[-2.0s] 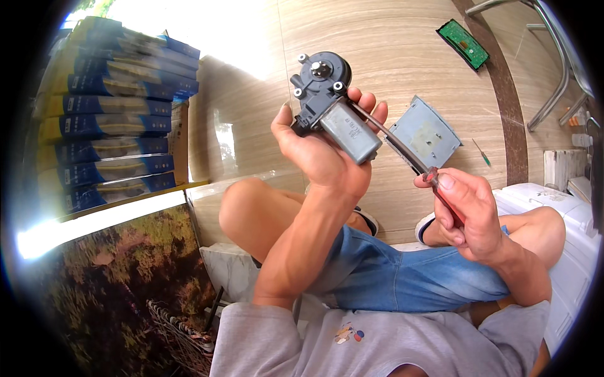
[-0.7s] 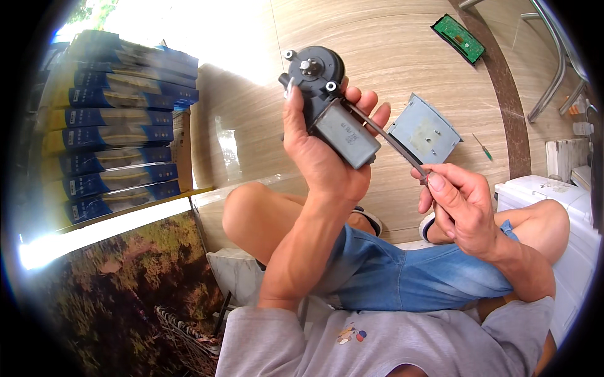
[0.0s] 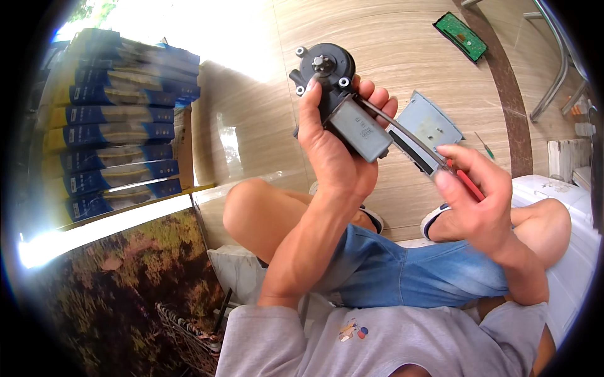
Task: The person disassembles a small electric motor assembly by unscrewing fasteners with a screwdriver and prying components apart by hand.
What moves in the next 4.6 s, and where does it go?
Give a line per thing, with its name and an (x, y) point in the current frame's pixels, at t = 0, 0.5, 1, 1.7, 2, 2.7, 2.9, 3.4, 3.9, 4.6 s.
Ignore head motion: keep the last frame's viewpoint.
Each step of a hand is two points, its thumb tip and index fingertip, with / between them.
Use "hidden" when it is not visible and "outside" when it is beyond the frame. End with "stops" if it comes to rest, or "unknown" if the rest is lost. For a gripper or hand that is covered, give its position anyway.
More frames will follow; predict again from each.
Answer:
black and silver gear motor: (340, 101) (344, 101) (345, 101) (338, 101) (339, 102) (344, 103) (345, 102) (351, 103) (352, 106) (374, 112)
red-handled screwdriver: (442, 161) (443, 160) (441, 158) (444, 159) (445, 156) (445, 155) (450, 157) (453, 153) (453, 151) (443, 159)
left hand: (308, 81)/(355, 78) (313, 86)/(361, 79) (309, 82)/(359, 80) (302, 87)/(351, 78) (303, 87)/(354, 79) (307, 86)/(359, 79) (308, 87)/(359, 79) (312, 87)/(361, 81) (316, 89)/(364, 83) (343, 94)/(383, 91)
right hand: (444, 172)/(446, 143) (448, 164)/(448, 141) (444, 170)/(441, 156) (463, 149)/(448, 142) (447, 162)/(449, 145) (442, 166)/(453, 151) (447, 162)/(456, 148) (451, 159)/(457, 144) (456, 159)/(458, 143) (442, 161)/(451, 163)

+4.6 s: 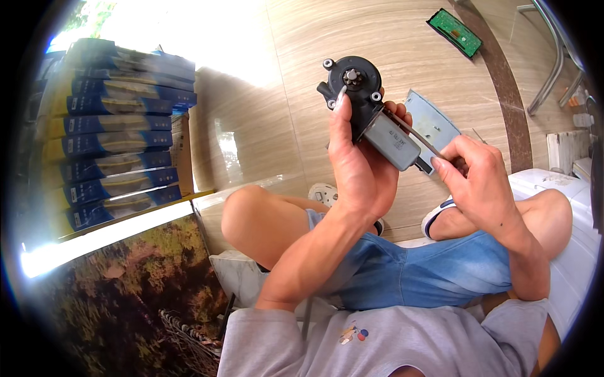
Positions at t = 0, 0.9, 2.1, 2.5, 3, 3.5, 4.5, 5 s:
black and silver gear motor: (369, 113) (394, 127) (404, 133) (362, 118) (348, 134) (349, 128) (355, 109) (356, 109)
red-handled screwdriver: (441, 157) (446, 154) hidden (498, 154) (486, 136) (477, 143) (432, 176) (416, 184)
small metal screw: (387, 112) (417, 132) (423, 130) hidden hidden hidden hidden hidden
left hand: (337, 96)/(377, 91) (369, 107)/(405, 106) (378, 109)/(411, 108) (334, 93)/(370, 98) (318, 109)/(352, 111) (305, 107)/(355, 99) (308, 102)/(356, 86) (318, 105)/(359, 87)
right hand: (440, 160)/(449, 161) (430, 146)/(431, 148) (424, 132)/(419, 136) (437, 116)/(438, 115) (436, 118)/(438, 116) (448, 86)/(449, 84) (440, 193)/(436, 146) (423, 197)/(418, 169)

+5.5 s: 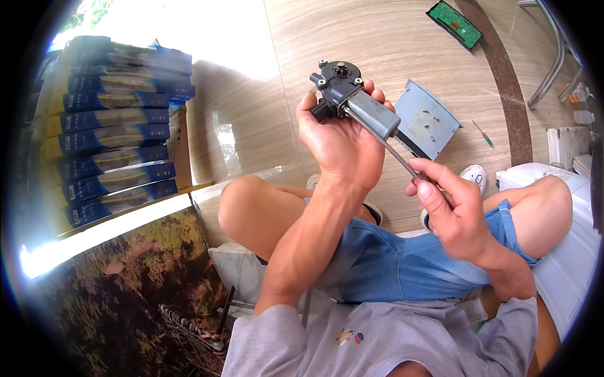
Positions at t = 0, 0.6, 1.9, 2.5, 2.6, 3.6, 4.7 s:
black and silver gear motor: (353, 98) (351, 101) (352, 105) (351, 109) (354, 107) stops
red-handled screwdriver: (413, 173) (417, 167) (424, 166) (430, 167) (429, 170) (428, 165) (430, 173)
left hand: (313, 94)/(354, 76) (311, 98)/(350, 81) (312, 101)/(350, 86) (317, 105)/(351, 89) (316, 101)/(353, 89) (316, 103)/(352, 93) (318, 101)/(356, 93)
right hand: (424, 185)/(414, 162) (425, 185)/(425, 156) (440, 174)/(436, 153) (433, 179)/(436, 155) (435, 176)/(437, 155) (437, 174)/(435, 153) (450, 194)/(477, 156)

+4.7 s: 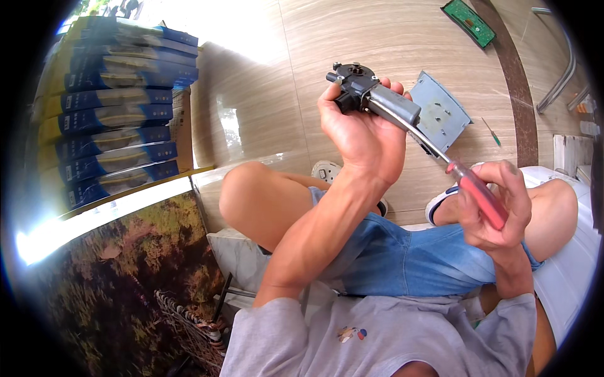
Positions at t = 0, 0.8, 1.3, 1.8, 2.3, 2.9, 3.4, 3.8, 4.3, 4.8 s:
black and silver gear motor: (372, 95) (375, 96) (373, 95) (371, 95) (376, 96) (389, 95) (405, 97) (408, 103) (382, 95) (378, 110)
red-handled screwdriver: (448, 162) (449, 165) (450, 160) (454, 159) (471, 157) (558, 131) hidden hidden hidden hidden
small metal screw: (368, 100) (371, 99) (367, 98) (366, 97) (373, 98) (396, 98) (416, 98) (418, 104) hidden hidden
left hand: (333, 83)/(373, 77) (334, 82)/(376, 79) (336, 84)/(373, 74) (334, 84)/(372, 75) (335, 81)/(376, 79) (352, 78)/(378, 77) (381, 76)/(404, 82) (393, 80)/(409, 91) (359, 69)/(375, 83) (345, 85)/(378, 96)
right hand: (467, 185)/(496, 149) (464, 207)/(492, 165) (471, 202)/(491, 162) (478, 190)/(500, 151) (495, 194)/(514, 165) (571, 91)/(559, 61) (425, 108)/(422, 92) (429, 110)/(427, 101) (452, 88)/(456, 89) (455, 105)/(457, 105)

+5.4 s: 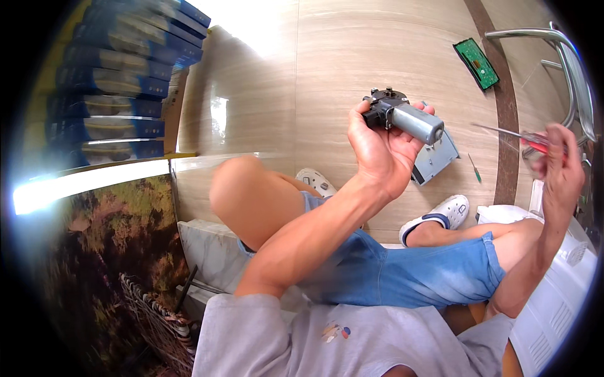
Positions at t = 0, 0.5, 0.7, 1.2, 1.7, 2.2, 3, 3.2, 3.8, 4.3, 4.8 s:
black and silver gear motor: (397, 114) (387, 106) (388, 106) (389, 107) (389, 108) (389, 108) (375, 109) (378, 109) (371, 107) (373, 111) (374, 113)
red-handled screwdriver: (524, 137) (479, 169) (464, 165) (461, 160) (462, 158) (465, 158) (446, 163) (442, 170) (433, 176) stops
small metal screw: hidden (380, 121) (378, 121) (381, 119) (380, 122) (379, 119) (369, 120) (375, 122) (367, 121) (367, 124) (370, 124)
left hand: (364, 97)/(401, 99) (352, 92)/(391, 91) (357, 96)/(390, 89) (357, 97)/(391, 89) (354, 95)/(391, 91) (351, 93)/(391, 92) (344, 91)/(380, 94) (350, 94)/(382, 93) (344, 94)/(375, 90) (345, 97)/(376, 93) (343, 97)/(378, 98)
right hand: (550, 132)/(545, 124) (511, 202)/(524, 180) (488, 198)/(503, 179) (486, 190)/(499, 173) (491, 183)/(499, 168) (494, 185)/(502, 173) (462, 178)/(453, 167) (455, 176)/(436, 181) (446, 181)/(434, 169) (449, 186)/(453, 160) (454, 196)/(467, 169)

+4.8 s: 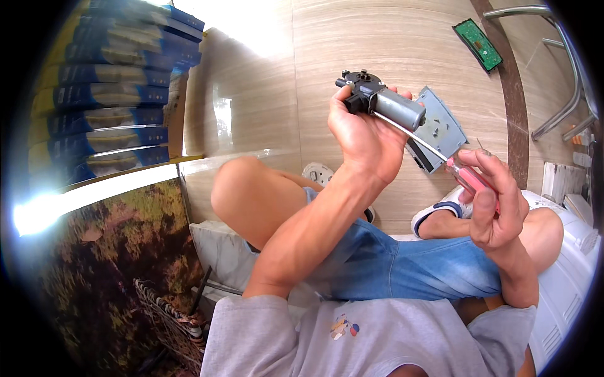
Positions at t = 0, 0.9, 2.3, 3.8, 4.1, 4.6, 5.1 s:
black and silver gear motor: (378, 100) (386, 102) (392, 107) (394, 105) (395, 103) (394, 102) (414, 112)
red-handled screwdriver: (446, 160) (450, 170) (452, 177) (460, 177) (460, 179) (525, 178) hidden
small metal screw: (374, 112) (380, 116) (389, 119) (389, 118) (387, 116) (384, 117) (411, 133)
left hand: (345, 85)/(382, 84) (357, 88)/(390, 85) (364, 93)/(395, 90) (363, 90)/(395, 86) (363, 90)/(394, 84) (361, 80)/(394, 92) (390, 81)/(409, 100)
right hand: (467, 186)/(479, 157) (467, 198)/(487, 176) (470, 207)/(480, 199) (474, 209)/(486, 200) (479, 204)/(485, 200) (561, 227)/(578, 202) (456, 156)/(457, 134)

